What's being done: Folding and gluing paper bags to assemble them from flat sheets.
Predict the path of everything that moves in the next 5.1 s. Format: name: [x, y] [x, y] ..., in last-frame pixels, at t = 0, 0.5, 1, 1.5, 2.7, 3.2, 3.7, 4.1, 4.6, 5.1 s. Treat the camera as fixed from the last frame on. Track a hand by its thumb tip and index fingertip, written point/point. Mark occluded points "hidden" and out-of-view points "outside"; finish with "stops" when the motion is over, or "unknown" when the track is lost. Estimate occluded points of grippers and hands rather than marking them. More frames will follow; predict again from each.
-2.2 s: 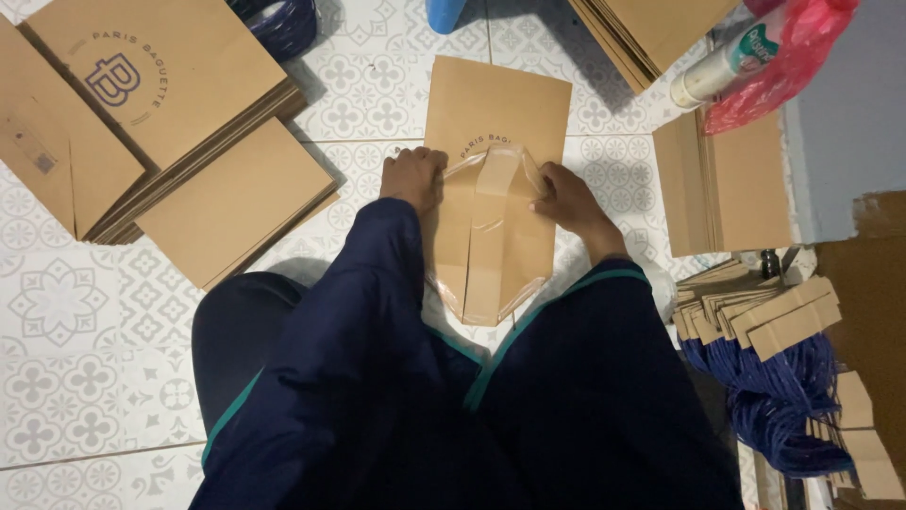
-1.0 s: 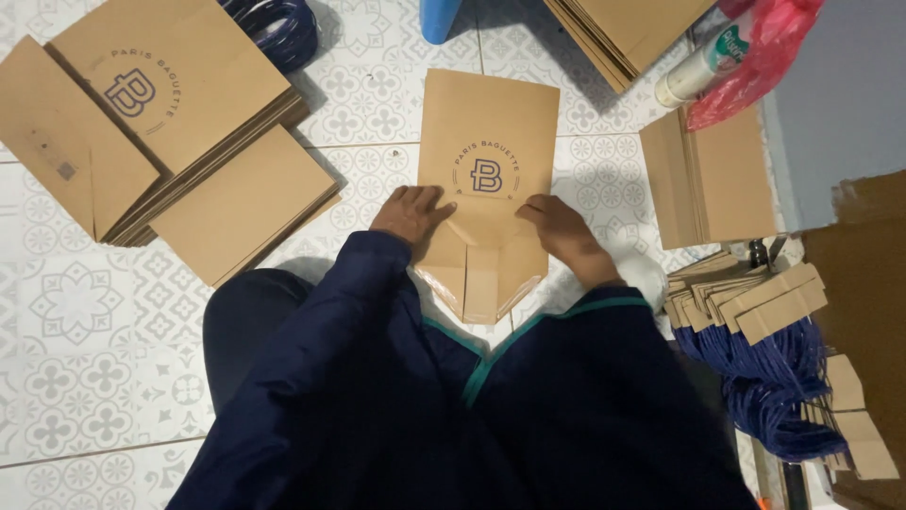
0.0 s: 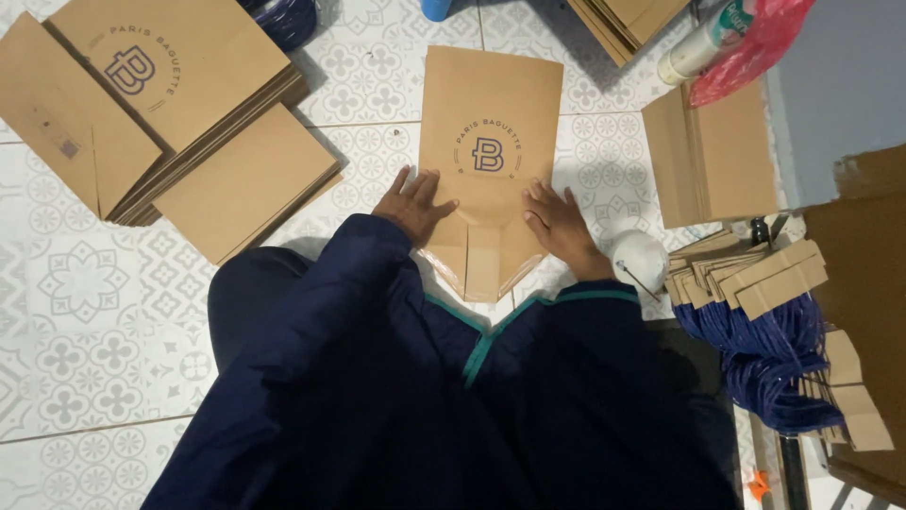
left hand: [430, 220]/[452, 205] [442, 232]/[453, 215] [456, 234]/[456, 215] [442, 227]/[445, 209] [461, 252]/[472, 216] [454, 247]/[464, 228] [440, 277]/[465, 232] [447, 280]/[465, 231] [449, 265]/[457, 237] [451, 259]/[460, 232]
right hand: [526, 213]/[525, 193] [526, 231]/[505, 219] [513, 237]/[497, 228] [492, 245]/[471, 222] [486, 244]/[479, 225] [514, 262]/[512, 226] [517, 284]/[522, 247] [519, 270]/[524, 252] [524, 275]/[530, 252] [537, 267]/[526, 240]

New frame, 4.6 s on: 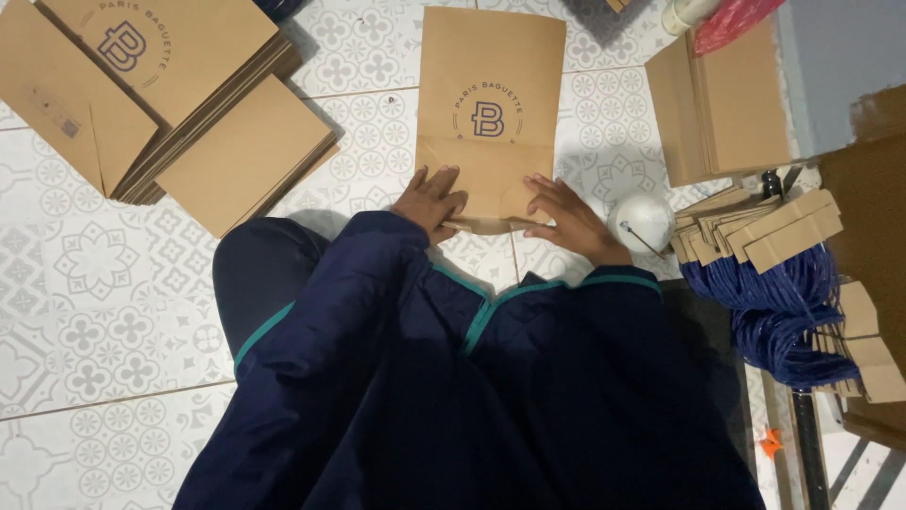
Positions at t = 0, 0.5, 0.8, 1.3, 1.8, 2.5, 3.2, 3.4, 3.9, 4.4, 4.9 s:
left hand: [452, 233]/[459, 204] [453, 226]/[462, 198] [452, 225]/[461, 198] [451, 224]/[461, 198] [455, 221]/[461, 197] [458, 189]/[469, 165] [461, 196]/[469, 167] [459, 195]/[466, 166] [428, 209]/[436, 188] [436, 216]/[436, 190] [434, 213]/[433, 194]
right hand: [527, 239]/[533, 215] [540, 230]/[528, 202] [539, 224]/[526, 198] [548, 219]/[521, 191] [515, 229]/[519, 196] [496, 194]/[508, 167] [456, 207]/[474, 166] [456, 206]/[472, 166] [450, 197]/[471, 160] [444, 202]/[477, 160] [437, 206]/[468, 163]

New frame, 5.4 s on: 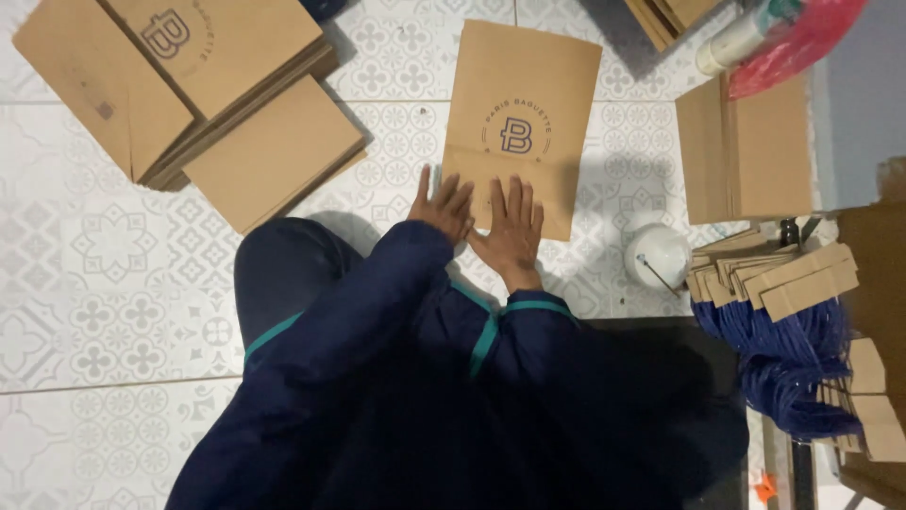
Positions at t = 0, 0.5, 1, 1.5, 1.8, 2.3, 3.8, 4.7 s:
left hand: [469, 218]/[469, 194] [451, 230]/[448, 202] [447, 230]/[446, 200] [447, 232]/[448, 203] [449, 233]/[448, 203] [458, 230]/[457, 203] [526, 222]/[528, 183] [523, 215]/[530, 183]
right hand: [469, 223]/[495, 179] [470, 212]/[479, 184] [472, 206]/[470, 186] [473, 204]/[474, 186] [481, 194]/[486, 174] [503, 194]/[511, 171] [561, 253]/[560, 229] [559, 255]/[567, 235]

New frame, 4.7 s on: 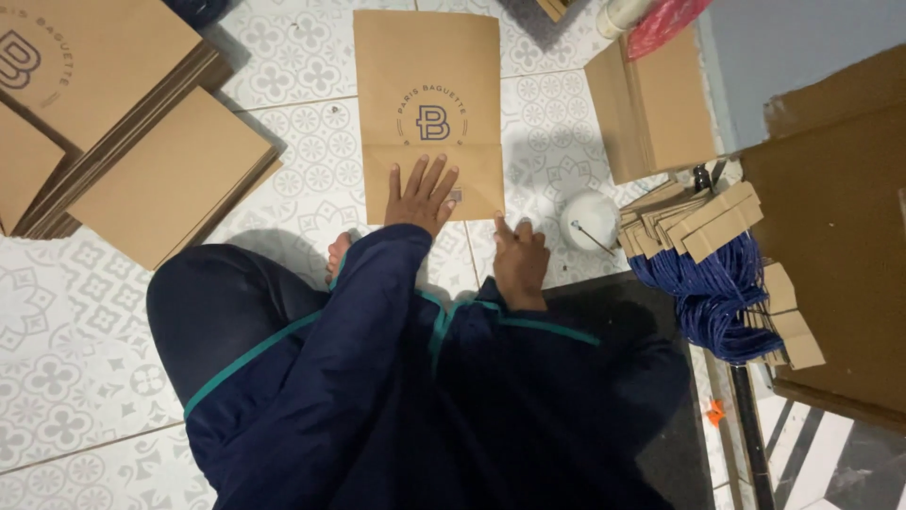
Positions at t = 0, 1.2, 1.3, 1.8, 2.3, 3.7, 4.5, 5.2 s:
brown Paris Baguette paper bag: [432, 118] [420, 134] [419, 122] [421, 125] [420, 125] [419, 115] stops
left hand: [452, 204]/[454, 171] [457, 183]/[441, 148] [455, 182]/[441, 149] [454, 178]/[442, 149] [452, 176]/[441, 147] [454, 173]/[444, 142] [432, 176]/[431, 143] [393, 222]/[395, 185]
right hand: [493, 237]/[497, 217] [472, 216]/[497, 189] [473, 215]/[499, 191] [472, 213]/[497, 186] [449, 222]/[501, 193] [499, 182]/[536, 168] [443, 214]/[456, 182] [431, 193]/[445, 165]

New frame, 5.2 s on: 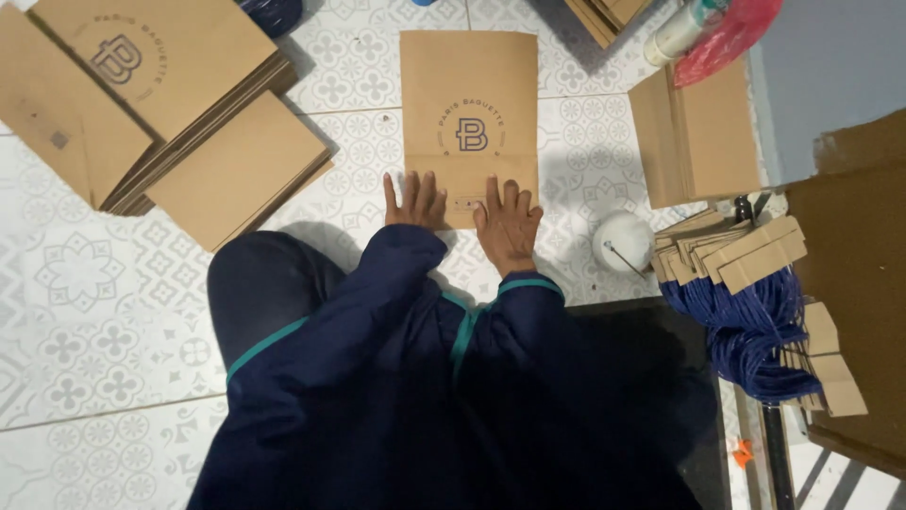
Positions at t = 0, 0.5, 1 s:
left hand: [436, 231]/[441, 196] [419, 248]/[411, 218] [434, 211]/[423, 171]

